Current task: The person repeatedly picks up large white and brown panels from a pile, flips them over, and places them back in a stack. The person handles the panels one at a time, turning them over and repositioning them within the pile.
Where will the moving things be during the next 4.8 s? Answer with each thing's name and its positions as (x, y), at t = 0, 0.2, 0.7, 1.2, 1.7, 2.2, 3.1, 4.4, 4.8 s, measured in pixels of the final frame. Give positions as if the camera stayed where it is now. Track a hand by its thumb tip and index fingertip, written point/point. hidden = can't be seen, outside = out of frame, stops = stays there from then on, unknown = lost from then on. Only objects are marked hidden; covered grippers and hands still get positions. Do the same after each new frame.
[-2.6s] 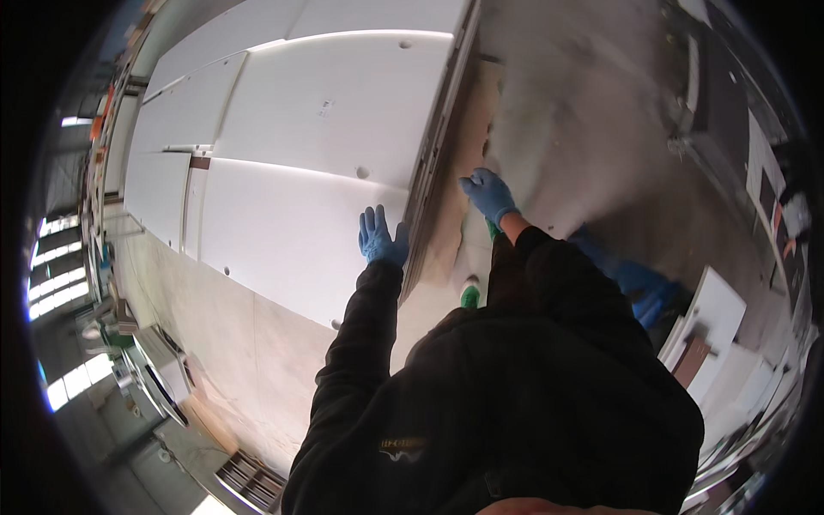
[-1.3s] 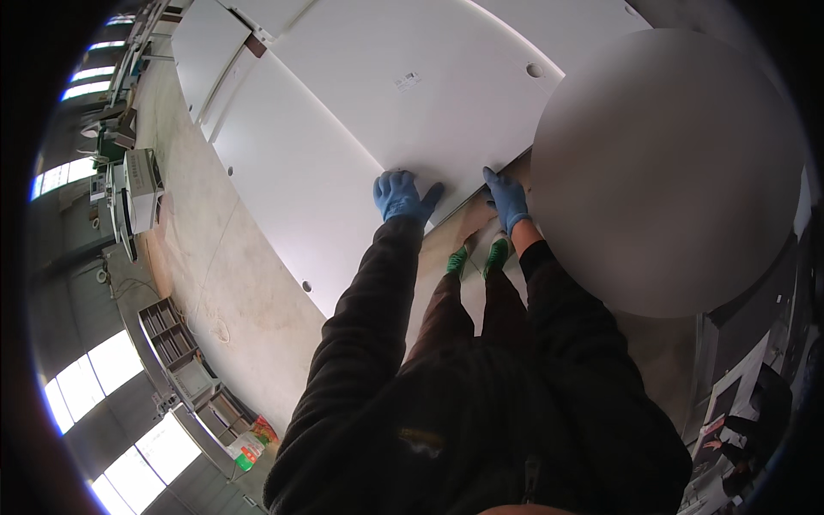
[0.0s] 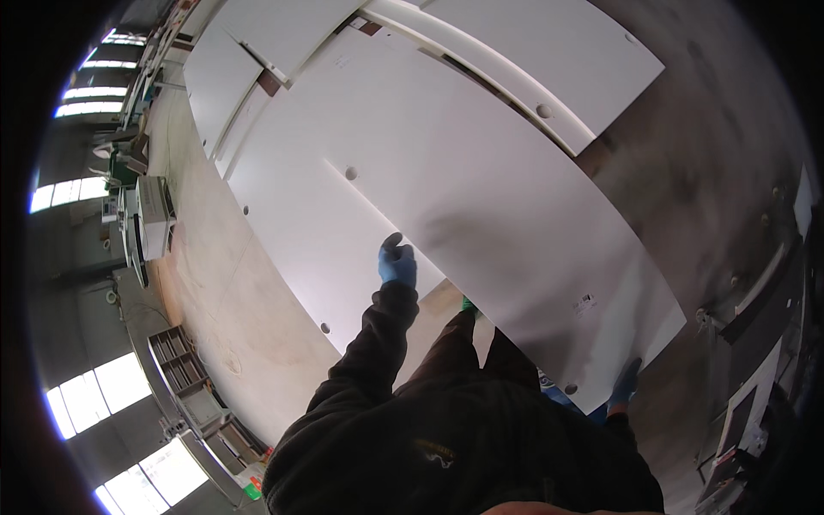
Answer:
large white panel with hinge holes: (509, 219) (512, 221) (512, 221) (522, 263) (562, 366) (548, 483) outside outside outside
left hand: (408, 247)/(400, 236) (392, 252)/(392, 249) (399, 233)/(404, 242) (430, 258)/(424, 231) (452, 221)/(478, 230) (581, 408)/(581, 402) outside/(518, 504) (514, 514)/outside outside
right hand: (634, 360)/(629, 357) (625, 354)/(624, 355) (640, 352)/(634, 350) (630, 410)/(633, 399) (554, 496)/(541, 484) outside outside outside outside

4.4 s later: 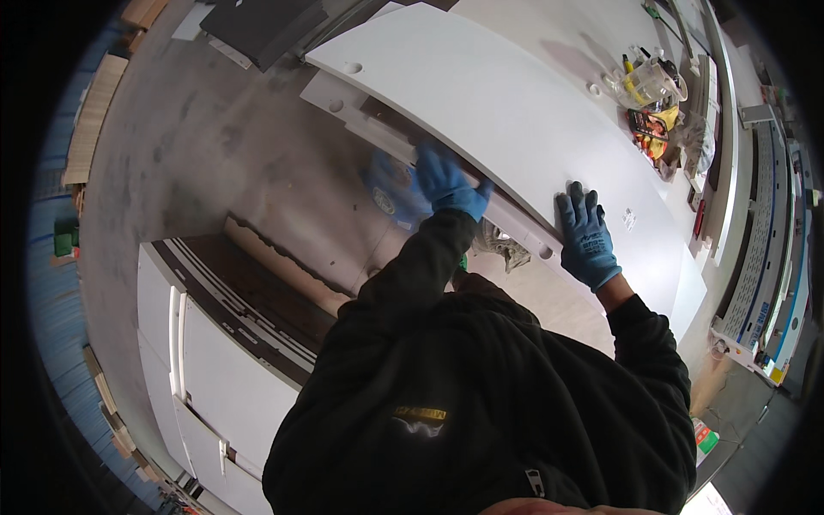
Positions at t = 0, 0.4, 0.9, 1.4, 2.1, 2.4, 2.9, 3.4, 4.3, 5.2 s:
large white panel with hinge holes: (528, 135) (528, 128) (528, 132) (532, 164) (544, 164) (544, 164) (544, 164) (544, 164) (557, 179) (553, 184)
long narrow brown board: (418, 134) (431, 147) (447, 170) (452, 238) (403, 273) (554, 278) (671, 343) (661, 331) (670, 304) hidden
left hand: (485, 180)/(449, 146) (504, 207)/(512, 170) (500, 224)/(504, 194) (428, 238)/(443, 217) (356, 283)/(410, 257) (596, 312)/(631, 305) (669, 344)/(679, 350) (652, 326)/(665, 324) (604, 300)/(594, 306) (440, 336)/(439, 331)
right hand: (561, 244)/(564, 195) (556, 248)/(561, 196) (554, 247)/(561, 196) (535, 229)/(536, 199) (495, 288)/(504, 245) (576, 314)/(559, 304) (633, 392)/(620, 397) (653, 382)/(641, 391) (667, 342)/(675, 335) (593, 289)/(603, 270)

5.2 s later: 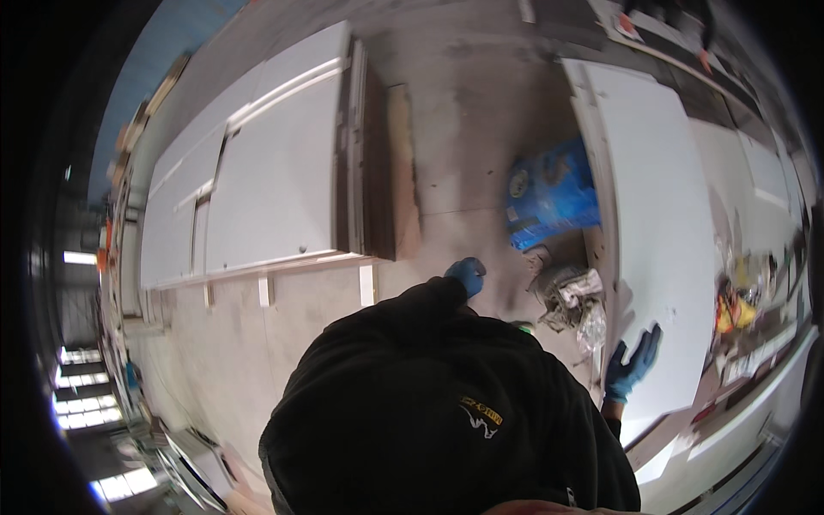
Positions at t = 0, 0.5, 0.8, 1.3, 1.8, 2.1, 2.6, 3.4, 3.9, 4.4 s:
large white panel with hinge holes: (657, 251) (635, 147) stops
medium white panel with label: (283, 148) (283, 148) (283, 148) (283, 148) (283, 148) (283, 148) (307, 139) (370, 121) (378, 117) (406, 123)
left hand: (480, 276)/(483, 273) (359, 266)/(347, 253) (349, 221)/(324, 214) (341, 229)/(315, 241) (325, 225)/(300, 227) (318, 146)/(297, 147) (356, 111)/(327, 116) (295, 134)/(278, 144) (290, 123)/(286, 138) (295, 115)/(300, 126)
right hand: (627, 343)/(648, 330) (501, 245)/(504, 230) (497, 196)/(501, 188) (374, 146)/(367, 139) (324, 141)/(319, 127) (333, 143)/(327, 130) (394, 107)/(405, 92) (506, 100)/(509, 92) (526, 103)/(528, 96) (559, 134)/(564, 141)

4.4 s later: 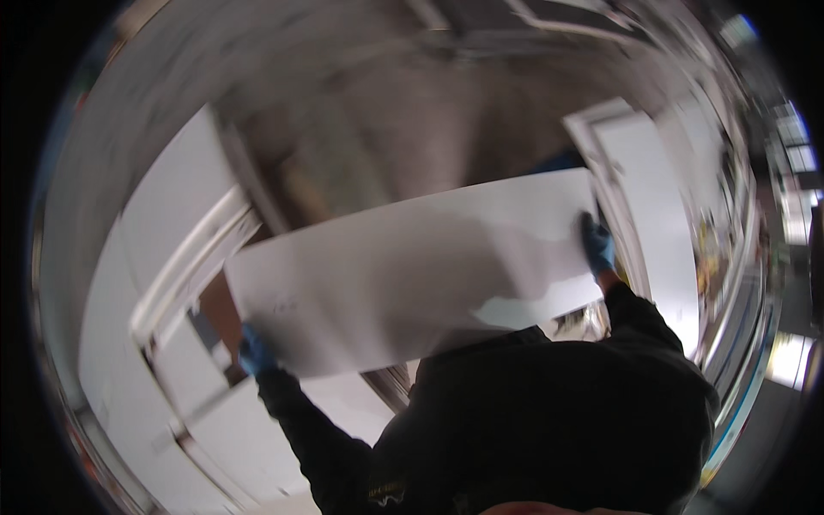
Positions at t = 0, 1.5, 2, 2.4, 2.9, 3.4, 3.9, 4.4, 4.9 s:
medium white panel with label: (418, 273) (667, 239) (659, 210) stops
narrow white strip with drilled holes: (199, 281) (199, 281) (199, 281) (199, 281) (198, 294) (201, 255) (181, 195) (198, 186) (198, 186)
square brown panel with hinge holes: (221, 309) (221, 309) (221, 309) (221, 309) (221, 309) (221, 309) (269, 295) (282, 276) (311, 245)
left hand: (243, 322)/(256, 328) (642, 162)/(625, 147) (375, 229)/(339, 230) (301, 299)/(273, 305) (282, 305)/(266, 316) (261, 295)/(246, 313) (233, 312)/(223, 337) (252, 292)/(239, 319) (284, 269)/(269, 292)
right hand: (588, 224)/(585, 221) (674, 347)/(665, 362) (692, 221)/(691, 209) (296, 219)/(277, 206) (262, 254)/(251, 240) (278, 193)/(257, 180) (256, 149)/(241, 136) (294, 179)/(290, 153) (341, 178)/(344, 197)

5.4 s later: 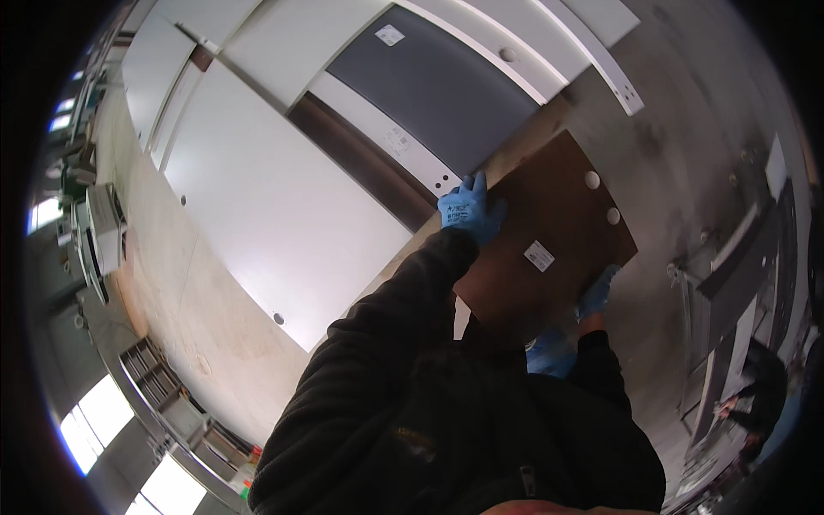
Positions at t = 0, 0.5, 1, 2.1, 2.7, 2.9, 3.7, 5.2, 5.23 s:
square brown panel with hinge holes: (541, 245) (548, 336) (553, 436) (542, 489) (541, 500) stops
left hand: (501, 204)/(479, 175) (532, 285)/(517, 292) (555, 417)/(546, 409) (369, 331)/(343, 303) (326, 341)/(296, 305) (319, 343)/(294, 307) (188, 301)/(190, 301) (180, 198)/(183, 190) (180, 198)/(182, 189)
right hand: (618, 266)/(600, 257) (582, 389)/(592, 387) (565, 489)/(567, 488) (570, 502)/(587, 507) (331, 298)/(355, 286) (332, 299)/(354, 289) (249, 263)/(253, 250) (204, 171)/(211, 159) (213, 169)/(221, 158)

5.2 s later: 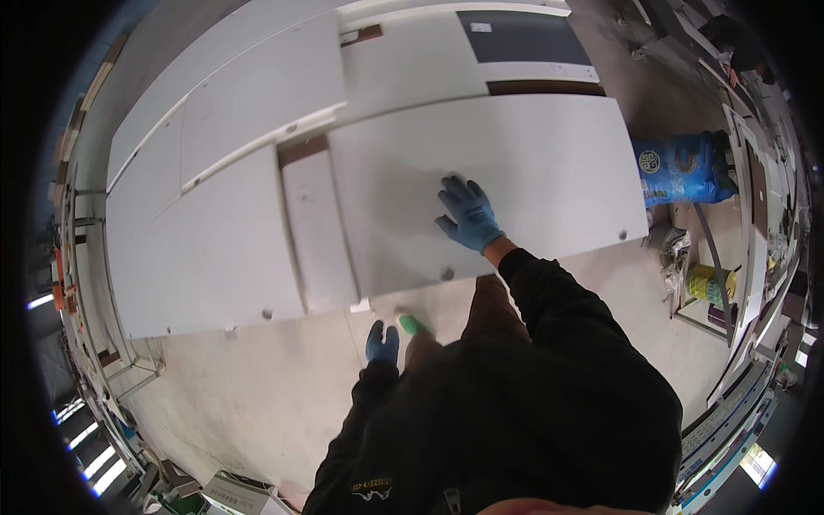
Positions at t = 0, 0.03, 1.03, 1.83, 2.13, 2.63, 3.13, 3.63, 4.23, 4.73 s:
narrow white strip with drilled holes: outside outside outside outside outside outside outside outside (587, 139) (585, 188)
left hand: (392, 325)/(381, 322) (395, 322)/(382, 319) (546, 218)/(510, 191) (583, 165)/(566, 145) (581, 166)/(563, 147) (575, 169)/(560, 150) (571, 170)/(543, 168) (593, 48)/(577, 53) (602, 124)/(597, 126) (606, 178)/(602, 178)
right hand: (445, 219)/(448, 195) (457, 203)/(461, 180) (540, 148)/(546, 127) (640, 135)/(638, 132) (619, 125)/(614, 123) (633, 102)/(628, 101) (584, 6)/outside (575, 7)/(568, 1) (613, 75)/(593, 67) (580, 73)/(562, 61)

